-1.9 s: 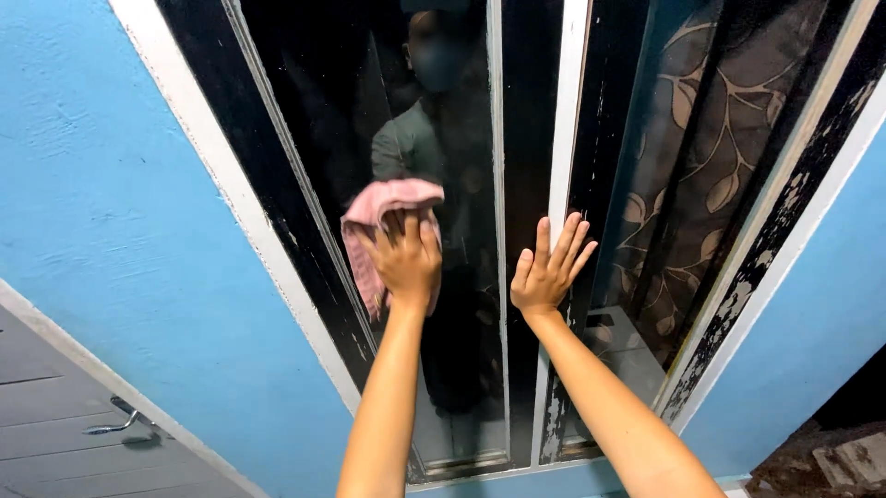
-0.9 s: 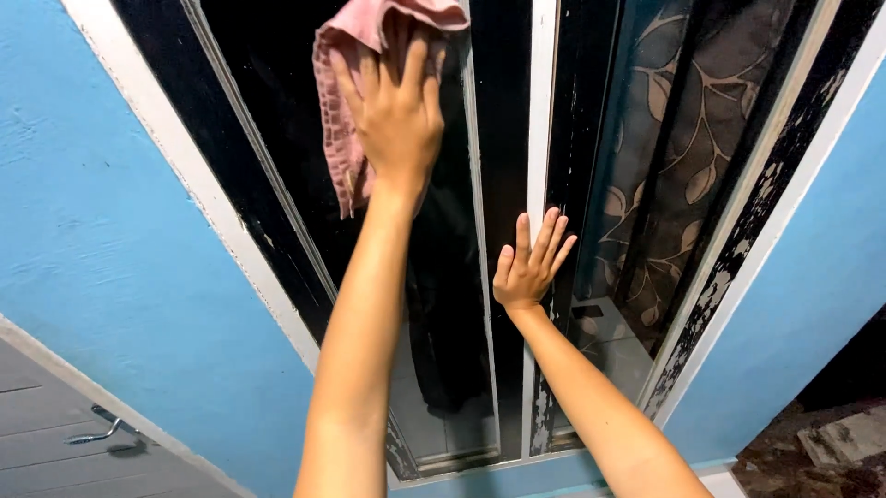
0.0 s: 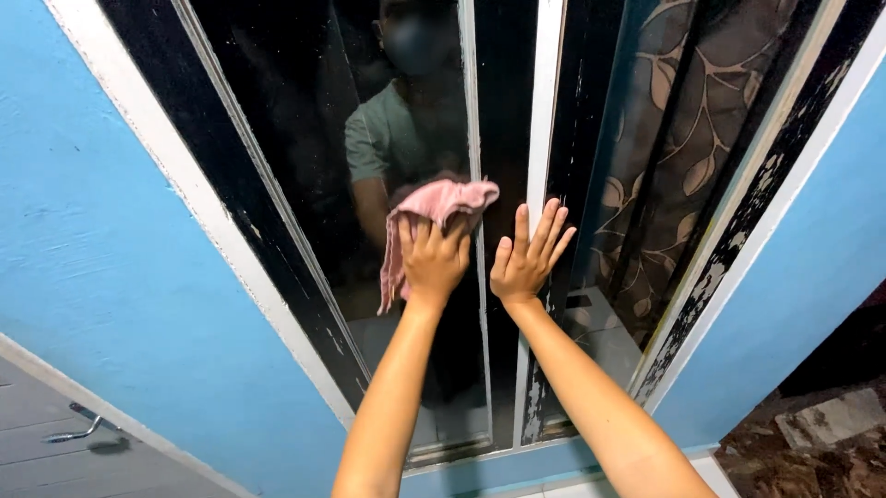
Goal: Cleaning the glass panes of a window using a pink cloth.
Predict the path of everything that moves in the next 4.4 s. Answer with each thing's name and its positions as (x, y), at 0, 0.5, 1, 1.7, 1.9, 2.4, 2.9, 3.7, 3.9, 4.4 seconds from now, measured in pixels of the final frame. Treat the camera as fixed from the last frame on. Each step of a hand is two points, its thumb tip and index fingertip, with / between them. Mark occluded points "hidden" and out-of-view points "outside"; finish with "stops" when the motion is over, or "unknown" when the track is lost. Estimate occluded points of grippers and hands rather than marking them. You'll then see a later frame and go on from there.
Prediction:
pink cloth: (429, 221) (430, 292) (329, 92) (376, 292) (373, 286) (240, 166) (295, 275) (251, 211) (252, 218) (291, 293)
left hand: (465, 234)/(460, 218) (457, 306)/(458, 294) (375, 58)/(353, 23) (407, 287)/(397, 276) (404, 284)/(394, 270) (273, 147)/(252, 127) (319, 261)/(308, 245) (283, 200)/(262, 176) (281, 205)/(265, 191) (319, 284)/(298, 270)

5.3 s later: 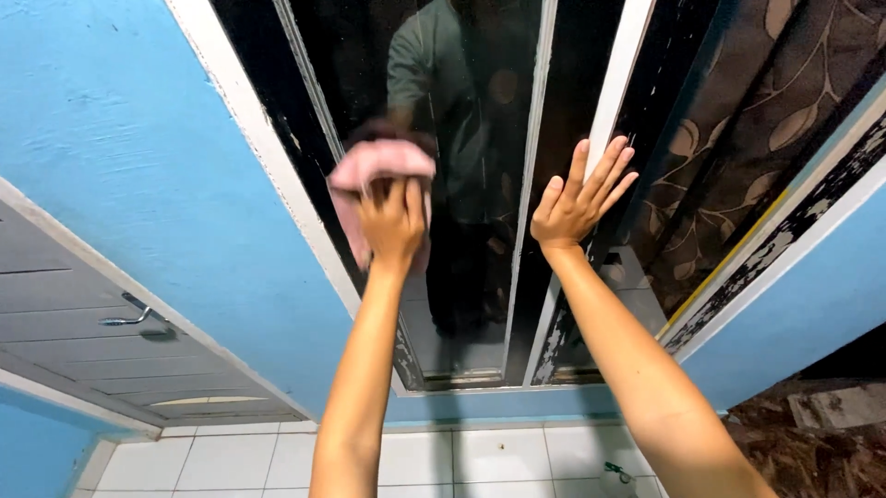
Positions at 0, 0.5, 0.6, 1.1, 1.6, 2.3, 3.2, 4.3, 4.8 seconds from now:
pink cloth: (382, 191) (398, 204) (405, 235) (421, 296) (407, 140) (431, 257) (476, 134) (478, 297) (445, 148)
left hand: (416, 185)/(405, 170) (424, 200)/(414, 185) (431, 231)/(421, 221) (445, 300)/(439, 288) (439, 134)/(425, 109) (457, 256)/(450, 250) (504, 139)/(496, 114) (493, 311)/(491, 297) (477, 149)/(460, 119)

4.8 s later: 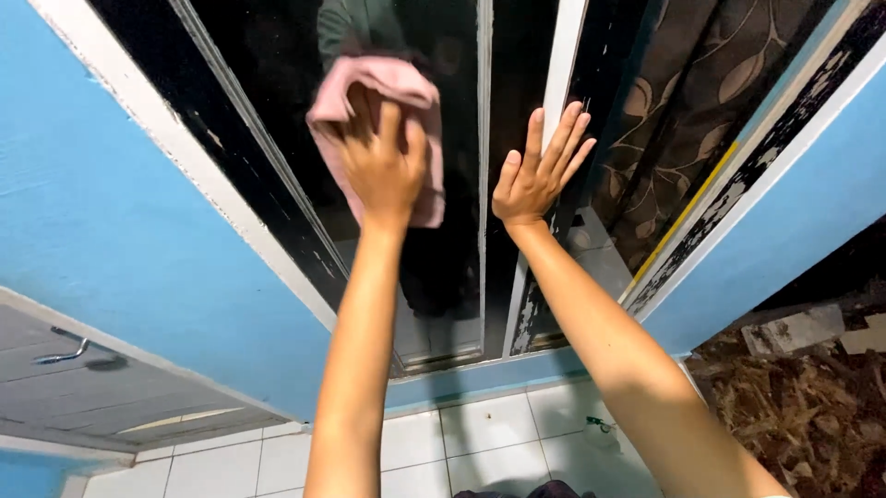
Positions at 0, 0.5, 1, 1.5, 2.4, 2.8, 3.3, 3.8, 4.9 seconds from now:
pink cloth: (378, 127) (393, 244) (400, 279) (340, 145) (392, 315) (358, 355) (446, 357) (638, 405) outside
left hand: (413, 124)/(390, 93) (413, 241)/(402, 236) (421, 282)/(416, 271) (370, 139)/(357, 120) (416, 323)/(397, 311) (391, 353)/(339, 349) (427, 354)/(416, 334) (622, 385)/(619, 363) (752, 455)/(738, 432)
right hand: (516, 152)/(540, 108) (511, 157)/(536, 114) (516, 154)/(540, 110) (518, 155)/(543, 114) (517, 158)/(542, 117) (521, 162)/(546, 123) (579, 224)/(581, 201) (691, 441)/(678, 423) outside/(848, 497)

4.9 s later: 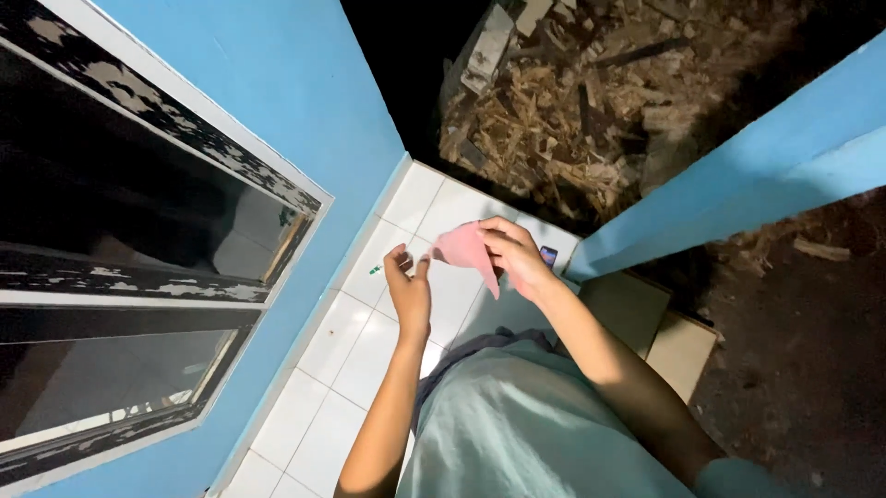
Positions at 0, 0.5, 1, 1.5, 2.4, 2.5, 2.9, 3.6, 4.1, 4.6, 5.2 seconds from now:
pink cloth: (468, 250) (459, 221) (465, 248) (464, 234) (456, 238) (464, 256) (478, 256) (454, 260) (381, 318) (306, 344) (194, 328)
left hand: (425, 258)/(411, 248) (472, 246)/(460, 237) (439, 228)/(446, 232) (442, 228)/(440, 228) (451, 221)/(457, 214) (466, 226)/(469, 216) (481, 248)/(468, 235) (421, 284)/(410, 285) (360, 334)/(354, 340) (300, 328)/(305, 320) (205, 314)/(178, 318)
right hand: (483, 232)/(477, 231) (482, 217)/(480, 216) (482, 226)/(478, 212) (469, 217)/(467, 221) (493, 206)/(484, 184) (479, 235)/(463, 199) (476, 230)/(473, 224) (466, 220)/(466, 218) (417, 295)/(415, 297) (335, 350)/(329, 349) (278, 274)/(256, 270)

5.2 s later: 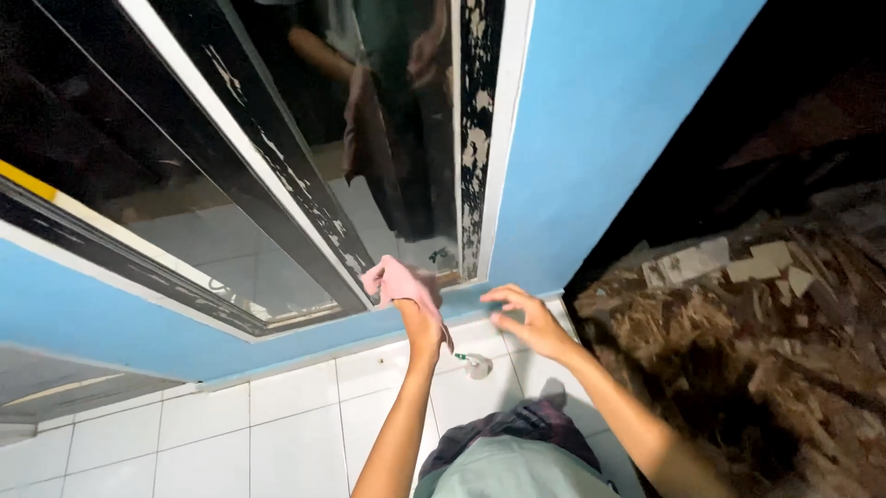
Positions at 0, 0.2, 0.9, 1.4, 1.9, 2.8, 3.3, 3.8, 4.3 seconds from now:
pink cloth: (403, 288) (395, 273) (380, 89) (391, 80) (421, 194) (345, 62) (380, 208) (386, 229) (331, 92)
left hand: (419, 288)/(401, 271) (414, 273)/(399, 261) (411, 67)/(370, 46) (431, 65)/(421, 50) (451, 195)/(453, 174) (366, 19)/outside (402, 201)/(393, 183) (413, 232)/(394, 205) (361, 51)/(308, 20)
right hand: (493, 320)/(482, 302) (504, 262)/(495, 247) (468, 123)/(475, 80) (469, 128)/(480, 93) (479, 128)/(496, 93) (488, 115)/(506, 78) stops

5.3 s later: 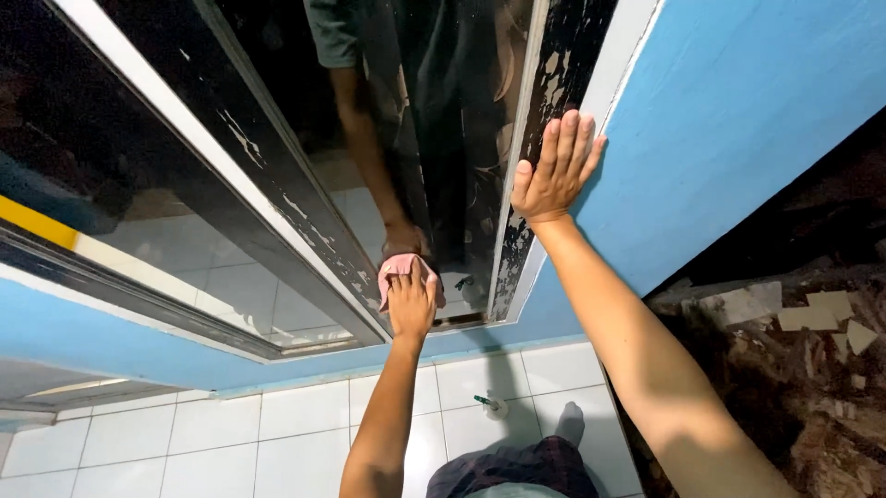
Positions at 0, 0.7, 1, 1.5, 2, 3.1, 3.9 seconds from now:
pink cloth: (407, 278) (404, 116) (427, 208) (435, 276) (457, 156) (456, 268) (417, 185)
left hand: (433, 277)/(412, 257) (445, 97)/(427, 56) (453, 199)/(446, 179) (457, 284)/(457, 261) (489, 157)/(495, 119) (474, 281)/(473, 260) (446, 166)/(441, 136)

